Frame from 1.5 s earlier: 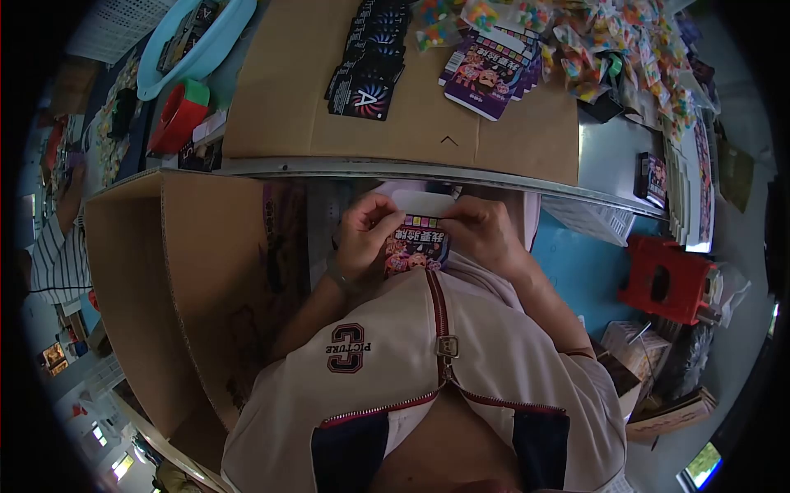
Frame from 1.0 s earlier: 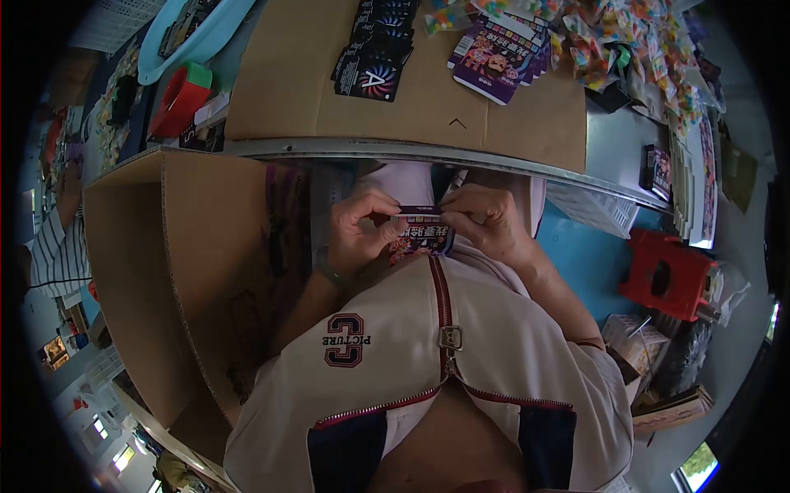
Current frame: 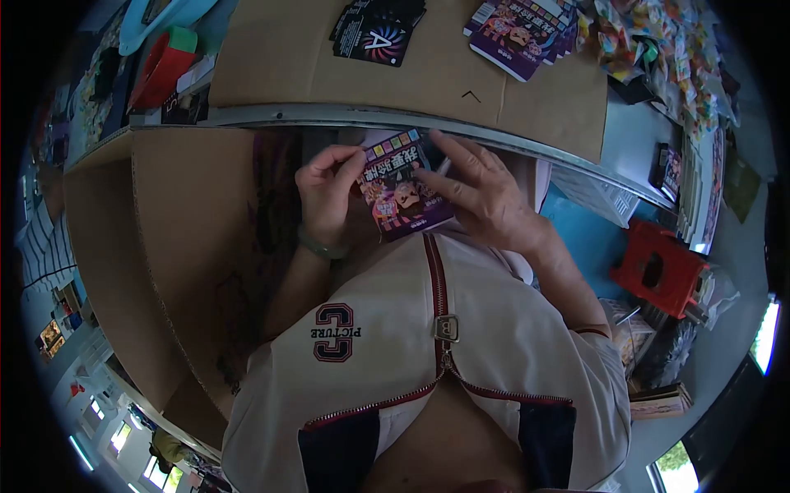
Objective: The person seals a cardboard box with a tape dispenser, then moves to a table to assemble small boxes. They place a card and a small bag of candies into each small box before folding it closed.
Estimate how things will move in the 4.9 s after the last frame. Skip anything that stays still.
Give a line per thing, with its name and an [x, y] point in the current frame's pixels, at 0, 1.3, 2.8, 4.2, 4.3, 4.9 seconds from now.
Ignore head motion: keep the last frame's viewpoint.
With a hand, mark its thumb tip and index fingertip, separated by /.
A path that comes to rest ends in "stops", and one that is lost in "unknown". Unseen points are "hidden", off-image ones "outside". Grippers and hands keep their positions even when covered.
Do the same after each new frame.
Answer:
small purple printed box: [405, 185] [332, 100] [318, 113] [417, 94] [416, 89] [412, 90]
black letter card: [381, 43] [381, 43] [381, 43] [410, 52] [475, 26] [428, 55]
small bag of colorful candies: hidden [354, 34] [351, 75] [478, 30] [488, 28] hidden
left hand: [365, 157]/[370, 151] [385, 106]/[290, 70] [372, 114]/[279, 83] [449, 118]/[361, 55] [453, 114]/[366, 54] [453, 116]/[368, 59]
right hand: [451, 201]/[423, 171] [381, 51]/[385, 38] [394, 32]/[396, 20] [452, 62]/[444, 29] [500, 43]/[495, 9] [438, 67]/outside

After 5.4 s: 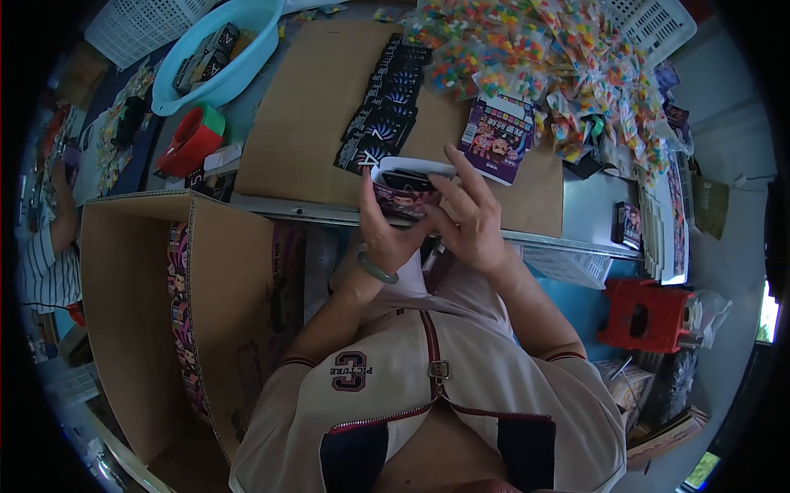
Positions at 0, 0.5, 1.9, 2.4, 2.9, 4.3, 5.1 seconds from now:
small purple printed box: [409, 192] [416, 202] [473, 202] [579, 200] [619, 216] [628, 220] [628, 220]
small purple printed box: [496, 139] [496, 139] [496, 139] [496, 139] [492, 141] [458, 219] [439, 290]
left hand: [439, 215]/[369, 172] [389, 205]/[381, 192] [452, 198]/[457, 185] [570, 191]/[573, 184] [488, 136]/[462, 114] [436, 182]/[434, 163] [430, 268]/[426, 263]
right hand: [433, 202]/[436, 176] [439, 204]/[448, 186] [447, 231]/[475, 179] [550, 206]/[579, 177] [616, 201]/[628, 190] [483, 204]/[483, 197] [462, 275]/[469, 265]

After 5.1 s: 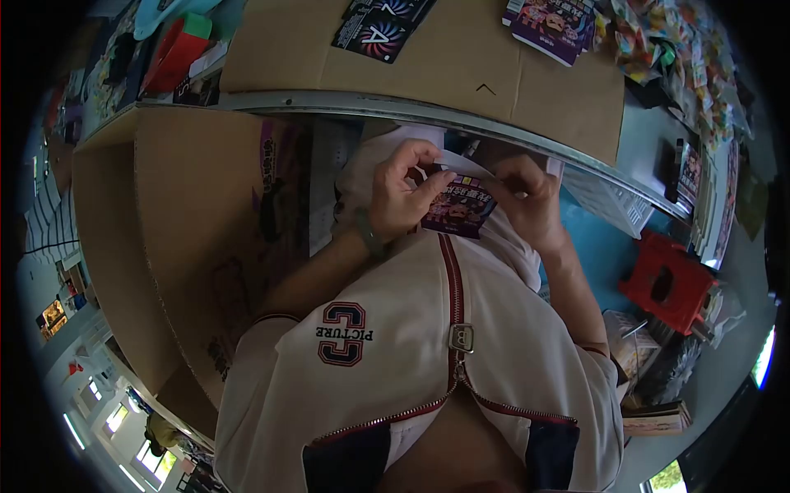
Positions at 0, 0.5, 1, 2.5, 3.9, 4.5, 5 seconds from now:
small purple printed box: [458, 202] [461, 206] [467, 205] [367, 75] [324, 85] stops
black letter card: [380, 39] [380, 39] [380, 39] [380, 39] [380, 39] [380, 39] [350, 33]
left hand: [448, 174]/[443, 166] [459, 183]/[457, 172] [461, 178]/[464, 175] [410, 96]/[304, 54] [381, 100]/[275, 70] [376, 102]/[271, 73] [376, 104]/[273, 73]
right hand: [490, 188]/[500, 176] [492, 185]/[491, 179] [497, 197]/[493, 190] [400, 114]/[396, 86] [383, 48]/[399, 6] [370, 55]/[400, 17] [365, 50]/[374, 12]

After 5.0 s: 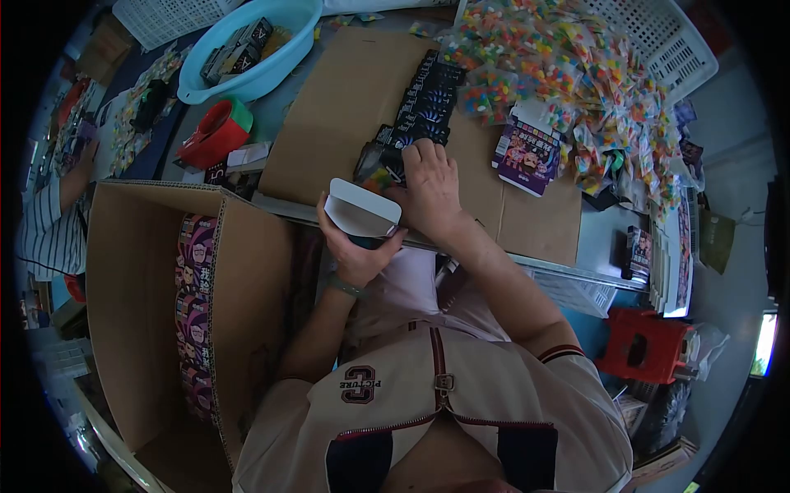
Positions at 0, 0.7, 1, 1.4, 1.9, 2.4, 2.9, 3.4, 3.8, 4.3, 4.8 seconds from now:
small purple printed box: [363, 217] [362, 206] [359, 207] [358, 210] [357, 210] [413, 202] [445, 220] [442, 213] [451, 225] stops
black letter card: [380, 169] [392, 184] [396, 195] [384, 175] [384, 182] [457, 198] [451, 203] [443, 210] [449, 222] [450, 223] [443, 223]
small bag of colorful candies: [379, 179] [384, 184] [387, 187] [384, 184] [386, 186] [464, 195] hidden hidden hidden hidden hidden
left hand: [400, 234]/[323, 195] [395, 224]/[324, 182] [392, 227]/[322, 184] [391, 230]/[322, 186] [394, 233]/[325, 187] [433, 231]/[376, 171] [467, 232]/[418, 183] [467, 231]/[397, 182] [417, 222]/[417, 199] [417, 221]/[404, 175] [418, 223]/[419, 215]
right hand: [395, 188]/[406, 158] [401, 186]/[401, 175] [411, 172]/[425, 154] [389, 204]/[400, 175] [387, 206]/[402, 182] [455, 200]/[460, 171] [471, 213]/[448, 194] [470, 221]/[477, 197] [464, 234]/[465, 219] [465, 236]/[481, 199] [466, 237]/[466, 223]

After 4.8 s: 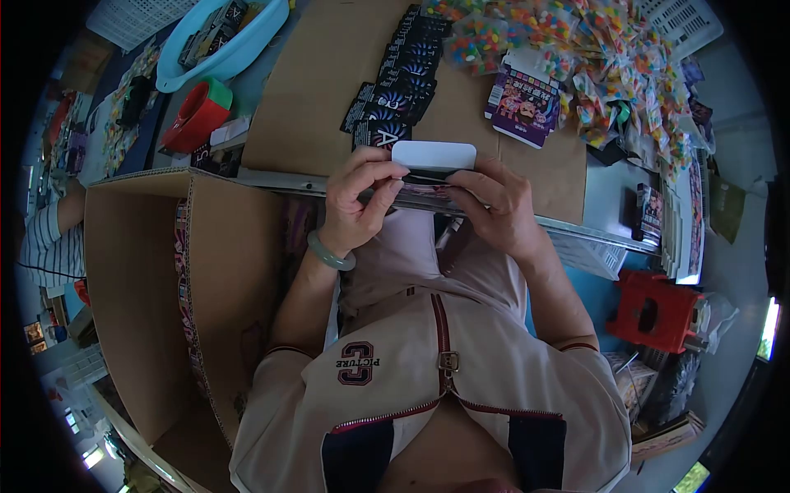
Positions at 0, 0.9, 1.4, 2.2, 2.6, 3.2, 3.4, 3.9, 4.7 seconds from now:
small purple printed box: [430, 180] [430, 179] [434, 179] [556, 168] [649, 208] [654, 213] stops
small purple printed box: [522, 104] [522, 104] [522, 104] [522, 104] [524, 103] [526, 141] [497, 166] [484, 194] [464, 269]
left hand: [400, 180]/[400, 171] [396, 172]/[399, 165] [407, 165]/[415, 153] [476, 174]/[482, 155] [518, 108]/[488, 84] [529, 114]/[522, 116] [487, 136]/[481, 139] [474, 188]/[470, 156] [453, 232]/[455, 234]
right hand: [456, 193]/[454, 178] [456, 185]/[465, 177] [457, 172]/[454, 156] [549, 179]/[579, 143] [646, 194]/[662, 187] [547, 126]/[556, 107] [513, 146]/[528, 129] [482, 171]/[483, 168] [497, 244]/[498, 243]

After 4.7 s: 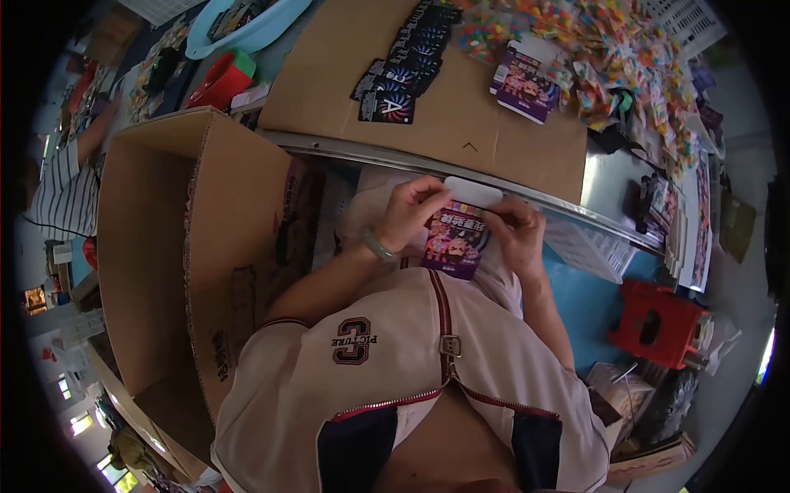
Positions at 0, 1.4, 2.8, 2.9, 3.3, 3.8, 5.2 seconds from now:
small purple printed box: [457, 234] [434, 233] [354, 139] [357, 140] [351, 136] [329, 72] [323, 98]
black letter card: [394, 107] [394, 107] [394, 107] [394, 107] [394, 107] [394, 107] [359, 106]
small bag of colorful candies: hidden hidden [436, 50] [413, 64] [387, 102] [369, 126] hidden
left hand: [446, 193]/[449, 196] [411, 198]/[422, 197] [390, 150]/[327, 115] [391, 151]/[327, 115] [385, 153]/[321, 115] [360, 88]/[316, 74] [347, 123]/[311, 93]
right hand: [490, 211]/[492, 209] [472, 246]/[465, 218] [443, 59]/[441, 51] [434, 69]/[431, 63] [405, 106]/[402, 97] [375, 140]/[403, 96] [364, 112]/[377, 94]

